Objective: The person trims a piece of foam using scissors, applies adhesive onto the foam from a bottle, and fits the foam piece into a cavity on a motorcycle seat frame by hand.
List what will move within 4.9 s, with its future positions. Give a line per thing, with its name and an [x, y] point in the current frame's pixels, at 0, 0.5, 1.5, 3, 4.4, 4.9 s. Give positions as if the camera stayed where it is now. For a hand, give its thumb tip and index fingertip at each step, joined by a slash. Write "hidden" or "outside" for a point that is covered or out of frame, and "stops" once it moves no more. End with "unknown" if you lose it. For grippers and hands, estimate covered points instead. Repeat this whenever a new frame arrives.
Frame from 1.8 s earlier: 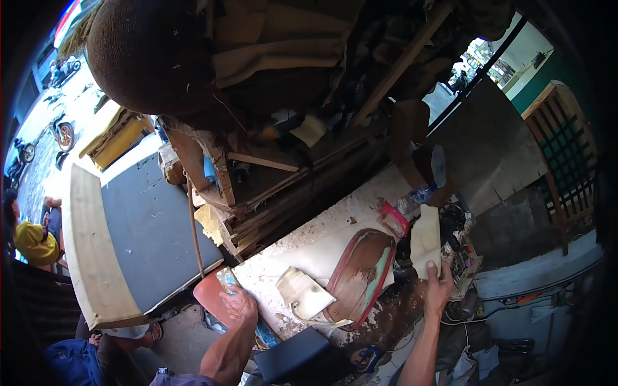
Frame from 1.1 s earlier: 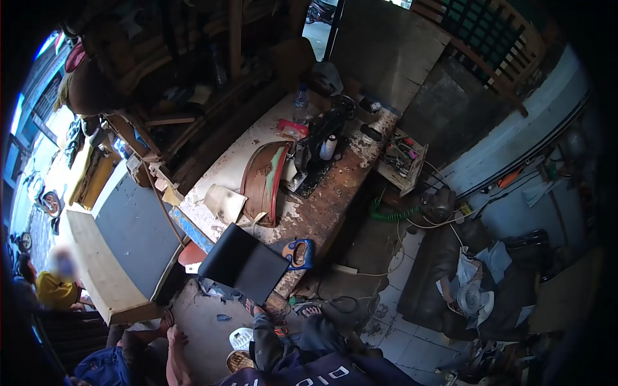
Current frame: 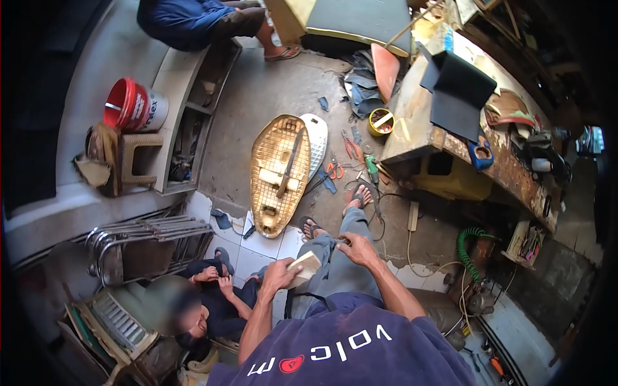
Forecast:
cream foam piece: [304, 268] [276, 238] [292, 178] [317, 194] hidden hidden
orange-handled scissors: [335, 168] [335, 168] [344, 172] [352, 178] [301, 179] [306, 182]
tan gridded motorcycle seat cushion: [279, 174] [279, 174] [279, 174] [279, 174] [296, 174] [297, 175]
long knife: [290, 165] [290, 165] [293, 154] [335, 187] stops
left hand: [302, 267]/[296, 265] [272, 239]/[270, 241] [290, 181]/[287, 178] [312, 193]/[313, 187] [276, 177]/[271, 173] [276, 176]/[273, 171]
right hand: [338, 246]/[340, 237] [330, 215]/[331, 213] [338, 178]/[343, 179] [338, 180]/[337, 181] [297, 178]/[299, 188] [299, 185]/[302, 191]

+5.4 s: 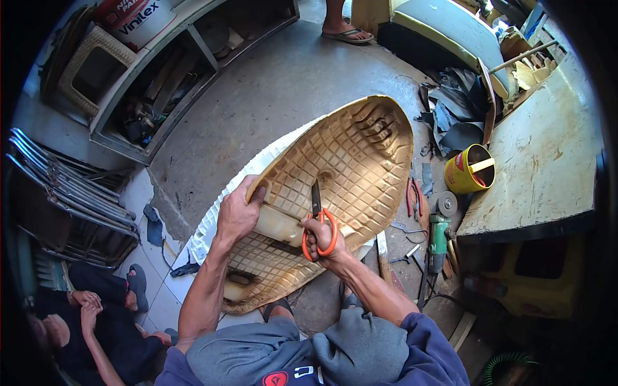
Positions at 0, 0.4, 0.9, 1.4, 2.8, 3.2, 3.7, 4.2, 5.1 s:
orange-handled scissors: [319, 220] [326, 225] [336, 224] [345, 232] [366, 234] [378, 224] [375, 209] [377, 197] [351, 238]
tan gridded motorcycle seat cushion: [312, 205] [319, 212] [320, 211] [314, 214] [306, 227] [304, 227] [303, 229] [300, 228] [265, 198]
left hand: [264, 189]/[261, 179] [274, 190]/[273, 180] [277, 191]/[277, 181] [273, 187]/[274, 176] [281, 179]/[281, 174] [281, 177]/[280, 172] [281, 175]/[279, 170] [279, 173]/[277, 169] [303, 202]/[300, 190]
right hand: [303, 217]/[309, 230] [324, 213]/[318, 235] [326, 216]/[329, 230] [347, 219]/[338, 243] [357, 231]/[364, 247] [371, 237]/[389, 237] [363, 217]/[389, 222] [371, 209]/[398, 204] [348, 247]/[365, 241]

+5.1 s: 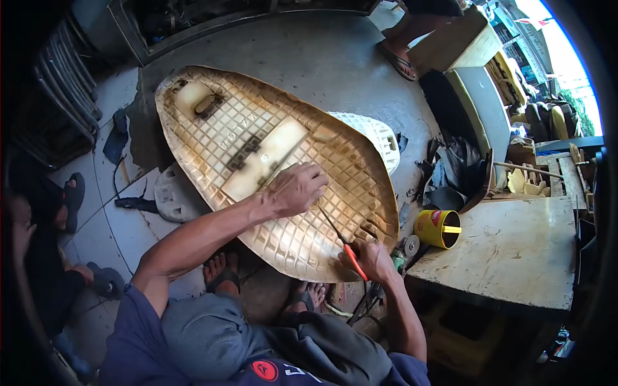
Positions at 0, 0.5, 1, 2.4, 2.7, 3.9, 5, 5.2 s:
orange-handled scissors: [346, 247] [348, 231] [346, 228] [326, 241] [323, 238] [328, 232] [323, 237] [328, 240]
left hand: [321, 196]/[323, 183] [308, 211]/[309, 201] [310, 205]/[310, 199] [306, 202]/[306, 200] [305, 201]/[307, 198] [295, 211]/[298, 209] [299, 205]/[300, 201] [301, 209]/[304, 203]
right hand: [342, 255]/[355, 253] [343, 241]/[355, 242] [339, 239]/[352, 239] [330, 228]/[325, 257] [324, 222]/[321, 250] [318, 233]/[329, 254] [318, 243]/[333, 248] [330, 246]/[343, 249]

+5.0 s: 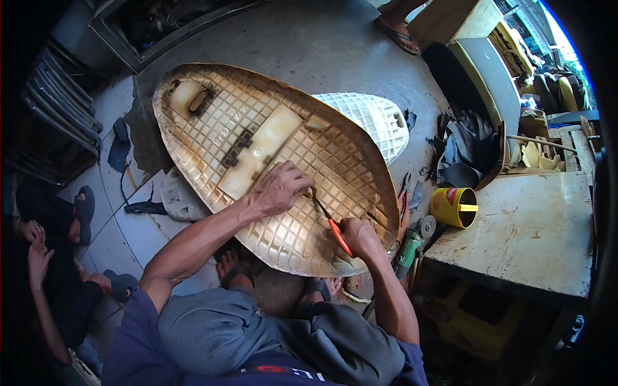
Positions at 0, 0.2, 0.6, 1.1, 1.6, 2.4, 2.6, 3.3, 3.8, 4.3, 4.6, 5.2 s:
orange-handled scissors: [331, 224] [337, 227] [342, 217] [342, 212] [342, 212] [334, 217] [342, 214] [391, 271] [357, 249] [407, 277] [381, 278] [364, 230]
tan gridded motorcycle seat cushion: [276, 169] [276, 169] [276, 169] [276, 169] [276, 169] [276, 169] [276, 169] [276, 169] [276, 169] [276, 169] [288, 167] [300, 135]
small yellowed foam scrap: hidden hidden hidden hidden hidden hidden [313, 142] [314, 43] stops
left hand: [303, 193]/[305, 189] [307, 197]/[309, 191] [301, 181]/[302, 179] [305, 197]/[305, 193] [301, 195]/[298, 195] [299, 189]/[302, 185] [305, 143]/[302, 143] [296, 184]/[297, 180] [297, 190]/[299, 188] [332, 218]/[348, 189] [318, 250]/[357, 240] [357, 232]/[370, 219]
right hand: [326, 231]/[343, 235] [339, 233]/[353, 235] [349, 228]/[362, 223] [356, 218]/[360, 211] [354, 217]/[358, 211] [343, 223]/[351, 217] [348, 227]/[363, 223] [376, 269]/[388, 265] [347, 267]/[360, 257] [407, 273]/[405, 279] [371, 280]/[376, 286] [343, 232]/[362, 234]

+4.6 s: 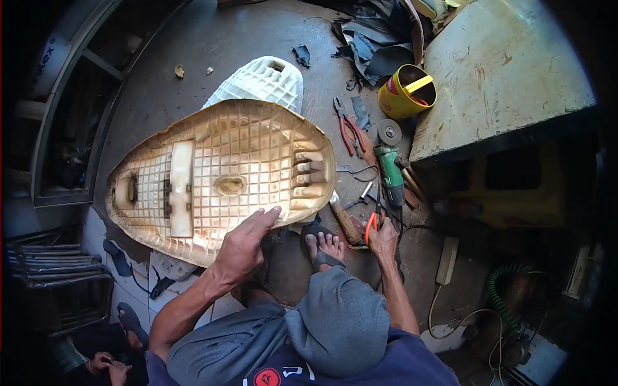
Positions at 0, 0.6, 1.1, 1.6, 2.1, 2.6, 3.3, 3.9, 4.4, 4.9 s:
cream foam piece: hidden [304, 203] [330, 188] [280, 218] [296, 218] [273, 186] [274, 221] [264, 235] [239, 219] [204, 193]
orange-handled scissors: [376, 214] [324, 181] [364, 178] [332, 209] [345, 179] [340, 219] [315, 243] [322, 247] [312, 227] [272, 231]
tan gridded motorcycle seat cushion: [220, 181] [202, 153] [189, 147] stops
dark vinyl scrap: hidden [281, 185] [272, 203] [272, 170] [250, 182] stops
small cream foam offcut: hidden hidden hidden hidden hidden hidden hidden [310, 181] [331, 162] [331, 162]
left hand: [254, 240]/[277, 210] [268, 203]/[267, 184] [264, 237]/[264, 222] [262, 215]/[265, 194] [279, 243]/[282, 218] [256, 223]/[263, 200] [258, 235]/[263, 216] [257, 233]/[265, 221] [215, 234]/[226, 198] [197, 213]/[196, 183]
right hand: [365, 222]/[378, 224] [305, 198]/[326, 186] [337, 189]/[354, 183] [313, 214]/[322, 200] [321, 185]/[334, 171] [328, 235]/[330, 227] [305, 261]/[307, 257] [308, 255]/[314, 254] [298, 243]/[297, 227] [250, 244]/[262, 221]

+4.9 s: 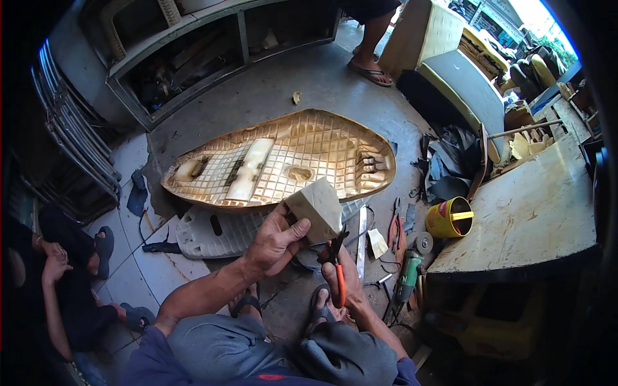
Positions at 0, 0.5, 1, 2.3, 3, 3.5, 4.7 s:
cream foam piece: [315, 210] [315, 216] [315, 227] [314, 248] [317, 247] [319, 232] [309, 239]
orange-handled scissors: [337, 265] [337, 268] [331, 275] [339, 272] [357, 255] [357, 255] [341, 263]
left hand: [307, 220]/[309, 199] [307, 224]/[308, 199] [311, 236]/[308, 211] [307, 253]/[319, 235] [301, 254]/[323, 249] [316, 250]/[313, 207] [313, 242]/[318, 224]
right hand: [322, 265]/[326, 255] [318, 270]/[328, 255] [318, 272]/[330, 267] [324, 273]/[335, 279] [341, 261]/[330, 257] [338, 253]/[354, 245] [321, 267]/[341, 253]

